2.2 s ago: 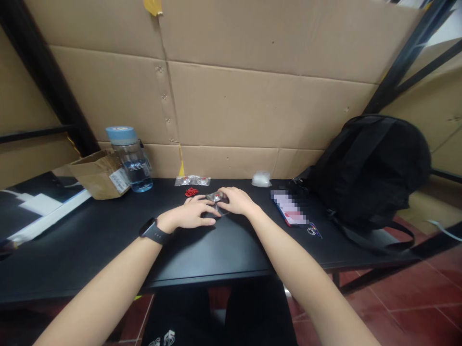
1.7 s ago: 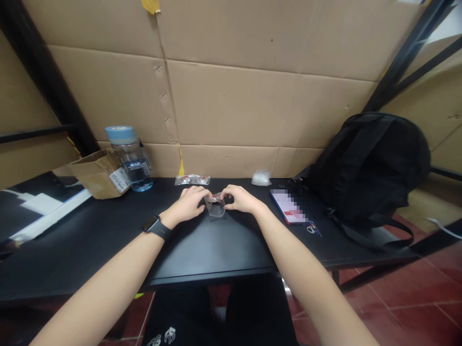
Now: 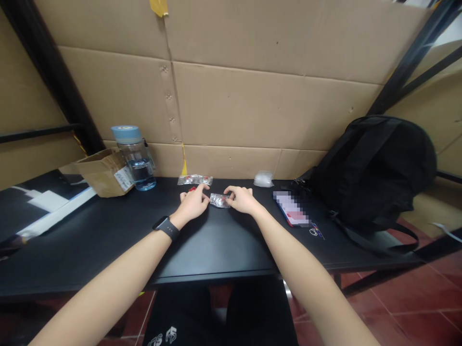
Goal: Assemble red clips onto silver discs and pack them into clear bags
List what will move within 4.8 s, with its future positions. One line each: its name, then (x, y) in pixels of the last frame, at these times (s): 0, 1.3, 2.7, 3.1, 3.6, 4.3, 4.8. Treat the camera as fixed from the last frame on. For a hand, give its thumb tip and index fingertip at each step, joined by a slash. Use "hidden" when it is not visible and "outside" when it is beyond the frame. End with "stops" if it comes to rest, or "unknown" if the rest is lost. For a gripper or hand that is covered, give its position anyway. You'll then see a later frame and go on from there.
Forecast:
clear bag of silver discs: (219, 201) (222, 200) (219, 180) stops
small stack of clear bags: hidden hidden hidden (263, 181) (245, 177) (223, 192) (223, 192)
left hand: (207, 199)/(211, 190) (210, 204)/(217, 195) (195, 193)/(197, 189) (191, 193)/(194, 189) (192, 194)/(193, 189) (194, 192)/(193, 195) (203, 190)/(202, 192)
right hand: (229, 200)/(225, 196) (231, 198)/(227, 195) (252, 189)/(252, 188) (255, 189)/(253, 191) (239, 194)/(235, 184) (244, 196)/(240, 189) (242, 199)/(240, 192)

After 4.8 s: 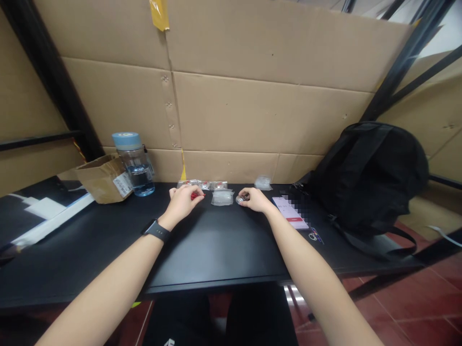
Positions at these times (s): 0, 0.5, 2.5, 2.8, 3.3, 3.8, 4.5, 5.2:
silver disc: (241, 199) (232, 189) (219, 199) (221, 205) (222, 221) stops
silver disc: hidden hidden hidden hidden hidden (242, 200) (241, 199) (233, 187)
red clip: (197, 195) (210, 196) hidden (219, 203) (223, 220) stops
red clip: hidden hidden hidden hidden hidden hidden (194, 198) (206, 189)
right hand: (241, 204)/(239, 197) (231, 194)/(232, 184) (218, 200)/(221, 192) (220, 200)/(222, 192) (231, 209)/(229, 208) (241, 205)/(239, 198) (242, 204)/(242, 193) (232, 192)/(236, 184)

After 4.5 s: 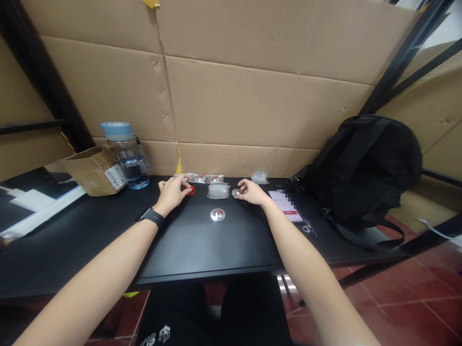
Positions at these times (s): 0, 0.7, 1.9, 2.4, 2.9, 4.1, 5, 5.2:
silver disc: (237, 192) (228, 180) (212, 186) stops
red clip: (189, 191) (201, 181) (209, 188) stops
left hand: (192, 188)/(191, 180) (200, 183)/(200, 177) (208, 187)/(205, 180) (211, 188)/(207, 181) (211, 187)/(207, 180) (211, 188)/(209, 182) (209, 187)/(210, 183) (207, 187)/(207, 180)
right hand: (238, 197)/(238, 187) (227, 185)/(232, 177) (212, 195)/(215, 184) (215, 195)/(217, 183) (215, 195)/(217, 183) (217, 194)/(219, 184) (214, 196)/(216, 185) (213, 196)/(215, 187)

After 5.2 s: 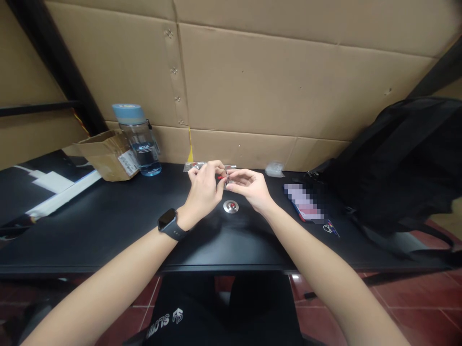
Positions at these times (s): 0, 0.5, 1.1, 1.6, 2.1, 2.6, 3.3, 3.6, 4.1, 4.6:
silver disc: (231, 207) (231, 207) (231, 207) (231, 207) (231, 207) (233, 207) (231, 187) (230, 185) (234, 183) (249, 188)
silver disc: (227, 179) (228, 179) (227, 177) (227, 180) (227, 186) (243, 206) (234, 187) (232, 185) (236, 183) (250, 188)
red clip: (232, 206) (232, 206) (232, 206) (232, 206) (232, 206) (233, 204) (228, 187) (226, 183) (232, 184) (246, 189)
red clip: (224, 179) (224, 178) (224, 176) (226, 177) (231, 184) (245, 202) (237, 187) (234, 182) (238, 182) (251, 186)
left hand: (222, 178)/(223, 170) (224, 180)/(228, 173) (224, 175)/(216, 166) (226, 175)/(218, 165) (233, 192)/(231, 172) (235, 206)/(234, 208) (228, 187)/(225, 188) (228, 185)/(225, 185) (229, 188)/(227, 184) (229, 205)/(229, 200)
right hand: (229, 189)/(231, 178) (230, 191)/(232, 180) (232, 181)/(229, 177) (231, 180)/(229, 181) (237, 183)/(236, 184) (250, 206)/(246, 204) (237, 189)/(236, 190) (233, 181)/(235, 182) (234, 189)/(232, 175) (244, 199)/(241, 187)

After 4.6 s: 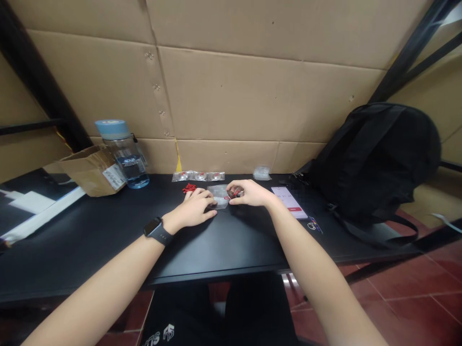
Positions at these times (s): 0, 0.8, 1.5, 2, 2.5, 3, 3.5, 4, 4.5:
small stack of clear bags: (219, 195) (212, 189) stops
silver disc: (235, 192) (236, 204) (232, 201) (226, 201) (230, 206) (226, 200) (224, 195) (220, 197) hidden
silver disc: (237, 192) (238, 203) (234, 200) (228, 200) (232, 205) (228, 199) (226, 194) (222, 197) hidden
red clip: (232, 194) (234, 205) (230, 202) hidden hidden hidden hidden hidden hidden
left hand: (217, 211)/(218, 206) (214, 218)/(226, 214) (212, 227)/(225, 221) (212, 227)/(225, 223) (213, 228)/(225, 222) (212, 228)/(224, 220) (210, 222)/(219, 220) (211, 208)/(217, 199) (212, 200)/(210, 201)
right hand: (231, 204)/(228, 193) (234, 218)/(238, 207) (229, 212)/(233, 207) (224, 209)/(225, 204) (230, 217)/(229, 212) (226, 207)/(226, 201) (221, 201)/(222, 194) (228, 207)/(224, 200) (231, 201)/(230, 201)

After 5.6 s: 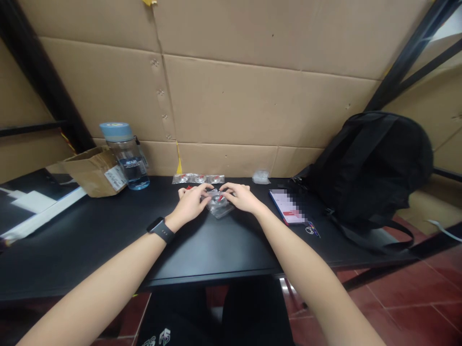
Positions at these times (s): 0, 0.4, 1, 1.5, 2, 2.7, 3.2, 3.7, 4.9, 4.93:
clear bag: (217, 196) (216, 194) (215, 187) (210, 174) (216, 177) (219, 178) (219, 178) (219, 178) hidden hidden
silver disc: hidden hidden hidden hidden hidden (240, 191) (240, 191) (241, 194) (215, 186) (213, 186)
red clip: hidden hidden hidden hidden hidden hidden hidden (190, 195) (210, 188) (210, 189)
left hand: (211, 198)/(214, 190) (213, 198)/(214, 186) (208, 190)/(205, 180) (215, 210)/(219, 208) (213, 219)/(221, 217) (189, 196)/(194, 192) (197, 194)/(192, 198) (190, 199)/(192, 201) (210, 189)/(208, 186) (210, 190)/(208, 185)
right hand: (223, 194)/(220, 192) (223, 190)/(220, 189) (222, 192)/(222, 182) (215, 172)/(217, 166) (223, 177)/(223, 174) (239, 194)/(239, 187) (240, 194)/(240, 186) (243, 201)/(239, 193) (215, 197)/(216, 179) (214, 197)/(215, 180)

